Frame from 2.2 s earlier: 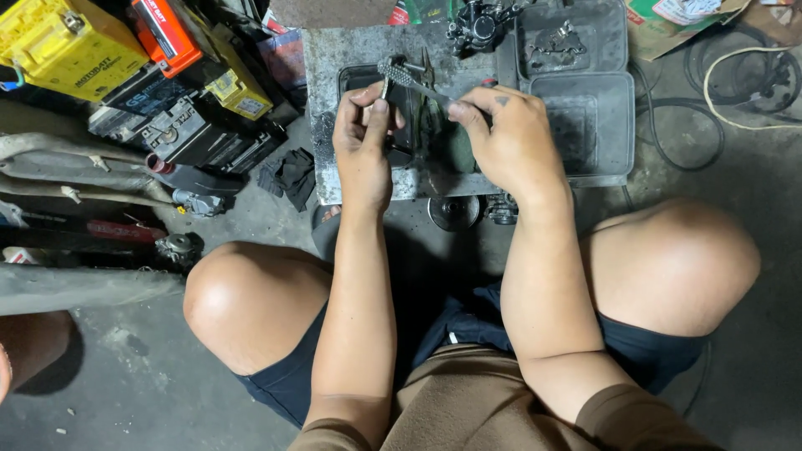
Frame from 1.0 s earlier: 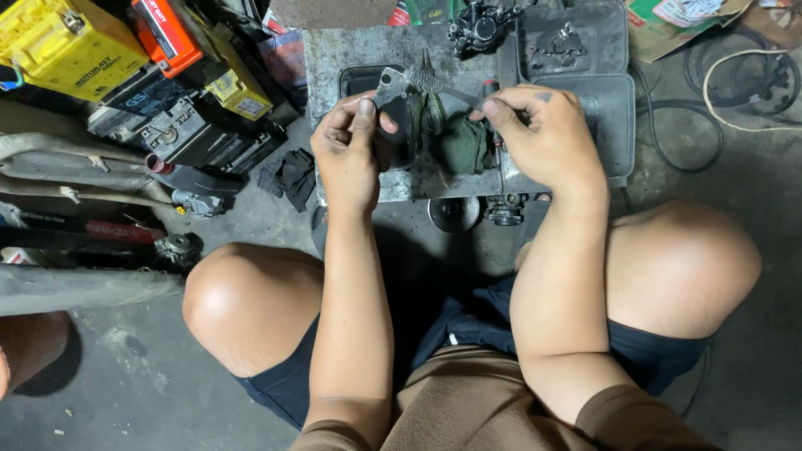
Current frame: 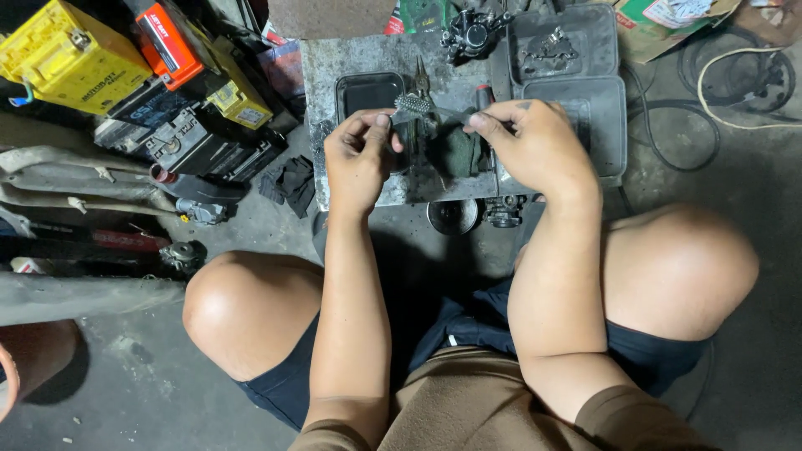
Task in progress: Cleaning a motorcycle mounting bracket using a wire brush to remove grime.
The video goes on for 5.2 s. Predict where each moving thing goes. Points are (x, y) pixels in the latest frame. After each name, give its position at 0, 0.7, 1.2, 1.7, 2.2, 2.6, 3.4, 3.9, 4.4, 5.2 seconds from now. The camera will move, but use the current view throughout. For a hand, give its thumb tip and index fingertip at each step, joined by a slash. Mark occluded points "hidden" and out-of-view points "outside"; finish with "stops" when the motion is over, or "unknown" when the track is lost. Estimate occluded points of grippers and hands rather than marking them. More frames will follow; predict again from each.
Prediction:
metal mounting bracket: (399, 118) (381, 99) (381, 102) (371, 102) (374, 113) (365, 116) (367, 121) (367, 124) (378, 110) (369, 106)
small gray wire brush: (446, 115) (448, 103) (434, 99) (419, 112) (428, 106) (421, 119) (409, 130) (412, 151) (430, 163) (418, 152)
left hand: (381, 118)/(396, 115) (361, 109)/(374, 97) (365, 113)/(375, 99) (357, 115)/(365, 103) (362, 121)/(372, 113) (355, 129)/(363, 117) (325, 129)/(355, 118) (300, 126)/(364, 108) (374, 121)/(379, 112) (363, 116)/(363, 105)
right hand: (479, 118)/(470, 126) (476, 118)/(464, 128) (455, 124)/(447, 154) (441, 133)/(424, 123) (451, 122)/(434, 118) (447, 132)/(433, 126) (427, 136)/(413, 136) (433, 151)/(421, 153) (450, 162)/(443, 161) (441, 152)/(436, 148)

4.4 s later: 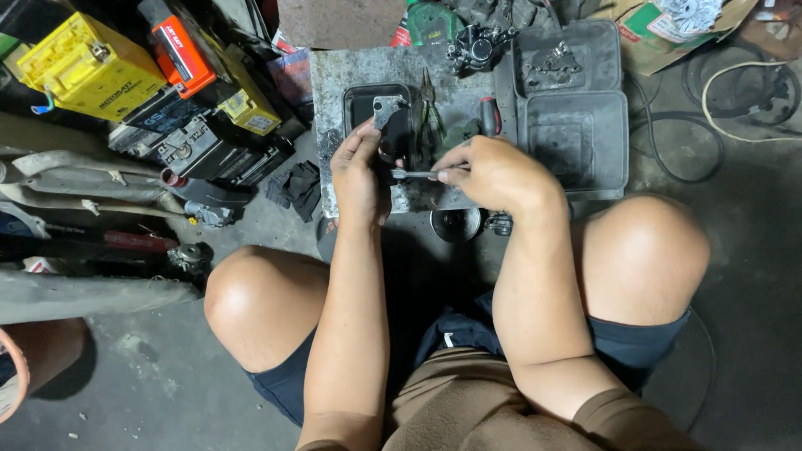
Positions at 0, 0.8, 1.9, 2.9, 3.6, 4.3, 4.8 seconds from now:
metal mounting bracket: (378, 123) (370, 120) (362, 119) (342, 125) (345, 132) (344, 137) (348, 138)
small gray wire brush: (426, 174) (415, 164) (422, 159) (422, 161) stops
left hand: (375, 134)/(379, 124) (364, 129)/(364, 119) (357, 129)/(357, 118) (334, 126)/(333, 118) (333, 129)/(327, 120) (324, 132)/(319, 123) (311, 134)/(324, 119)

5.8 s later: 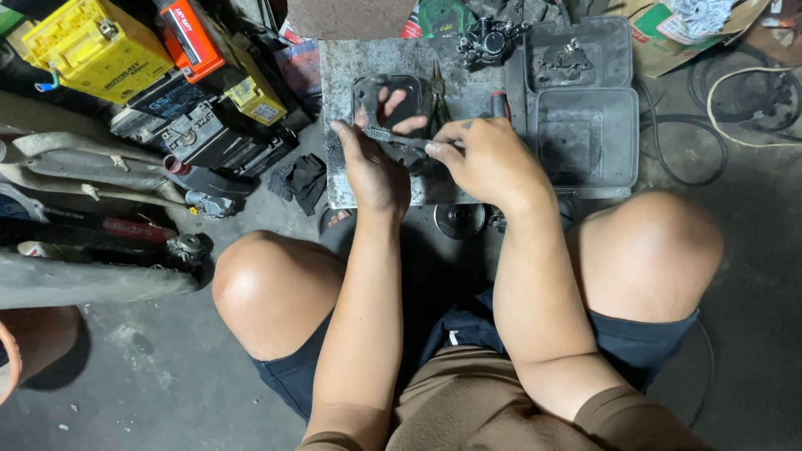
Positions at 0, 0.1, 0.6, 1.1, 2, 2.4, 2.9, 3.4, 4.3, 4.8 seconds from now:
metal mounting bracket: (371, 115) (376, 113) (377, 104) (385, 104) (406, 110) (408, 116) (416, 123) (403, 109) (396, 105) (404, 108)
small gray wire brush: (409, 142) (413, 139) (419, 107) (415, 107) (447, 104) (451, 108) (443, 118) (451, 102) (440, 128) (441, 107)
left hand: (328, 122)/(370, 92) (328, 118)/(370, 88) (374, 113)/(381, 92) (379, 114)/(387, 93) (395, 117)/(407, 106) (395, 123)/(413, 113) (404, 128)/(416, 120) (398, 125)/(407, 106) (402, 124)/(383, 88) (411, 133)/(383, 84)
right hand: (438, 147)/(434, 148) (439, 141)/(436, 141) (445, 121)/(445, 119) (439, 120)/(434, 122) (478, 117)/(465, 120) (479, 118)/(468, 119) (470, 123)/(463, 122) (472, 109)/(463, 113) (467, 137)/(459, 139) (468, 121)/(466, 116)

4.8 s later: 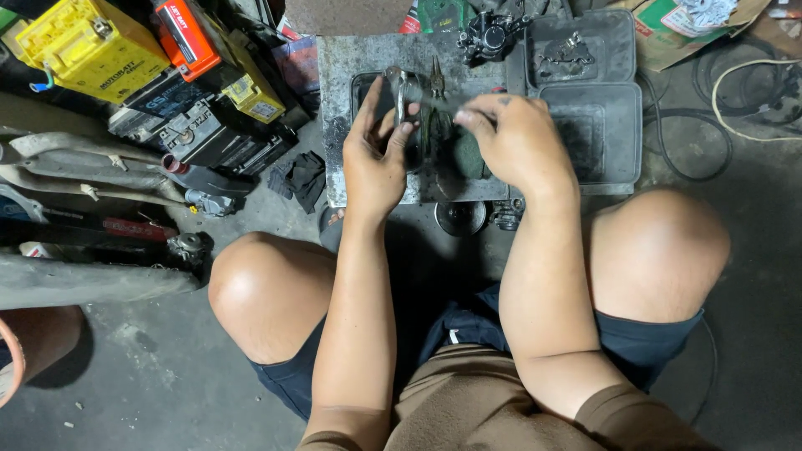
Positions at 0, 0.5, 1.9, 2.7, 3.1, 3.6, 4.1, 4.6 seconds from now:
metal mounting bracket: (401, 105) (439, 109) (387, 94) (343, 99) (338, 115) (341, 114) (342, 111) (358, 100)
small gray wire brush: (439, 104) (460, 59) (434, 133) (413, 146) (416, 151) (417, 151) (421, 140) (413, 121)
left hand: (408, 130)/(379, 81) (438, 150)/(427, 90) (336, 112)/(383, 85) (310, 119)/(357, 87) (314, 120)/(347, 107) (322, 119)/(351, 108) (324, 113)/(353, 104) (404, 115)/(382, 96)
right hand: (466, 118)/(465, 113) (452, 107)/(459, 103) (461, 145)/(461, 133) (439, 155)/(437, 160) (439, 156)/(435, 160) (439, 156)/(435, 166) (444, 148)/(439, 147) (440, 131)/(433, 134)

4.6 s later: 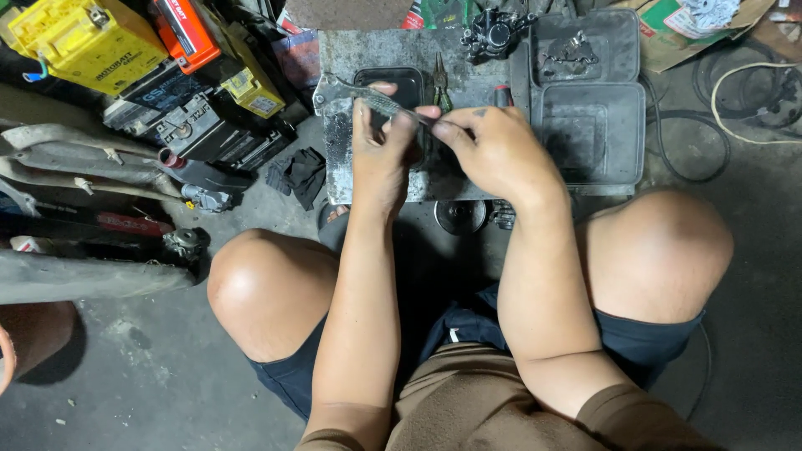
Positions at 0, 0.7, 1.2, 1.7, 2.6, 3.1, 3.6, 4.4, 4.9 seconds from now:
metal mounting bracket: (361, 94) (401, 85) (422, 90) (434, 100) (428, 93) (407, 86) (398, 93) (359, 91) (415, 101)
small gray wire brush: (416, 116) (448, 118) (459, 100) (448, 96) (462, 78) (453, 107) (437, 122) (418, 138) (452, 79)
left hand: (408, 110)/(385, 90) (419, 123)/(423, 96) (432, 133)/(442, 108) (438, 144)/(440, 119) (438, 138)/(447, 110) (416, 125)/(425, 101) (385, 113)/(390, 76) (360, 122)/(350, 58) (412, 127)/(417, 86)
right hand: (444, 127)/(436, 131) (473, 122)/(471, 125) (481, 104)/(473, 105) (474, 111)/(471, 105) (487, 98)/(483, 94) (477, 117)/(469, 127) (469, 138)/(459, 143) (449, 150)/(443, 145) (468, 95)/(474, 83)

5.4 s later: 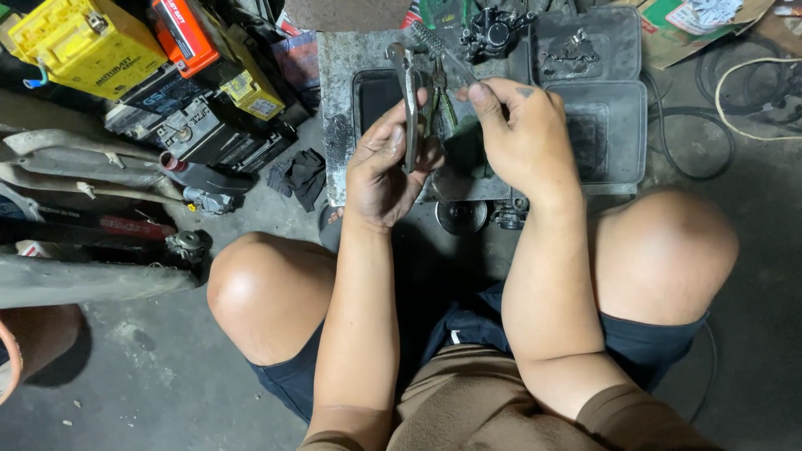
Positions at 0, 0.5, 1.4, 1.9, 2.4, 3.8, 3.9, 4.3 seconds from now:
metal mounting bracket: (411, 103) (435, 107) (460, 126) (426, 115) (387, 115) (396, 146) (403, 146) (396, 146)
small gray wire brush: (456, 65) (457, 69) (531, 61) (518, 64) (462, 71) (433, 173) (431, 166) (437, 171)
left hand: (401, 135)/(420, 98) (419, 138)/(427, 118) (449, 148)/(436, 92) (405, 115)/(415, 113) (354, 114)/(365, 109) (364, 108)/(394, 113) (378, 108)/(414, 101) (375, 107)/(410, 100)
right hand: (473, 90)/(464, 92) (477, 92)/(469, 100) (495, 91)/(495, 84) (472, 91)/(475, 78) (445, 122)/(446, 105) (458, 179)/(460, 177) (455, 170)/(460, 169) (459, 175)/(469, 171)

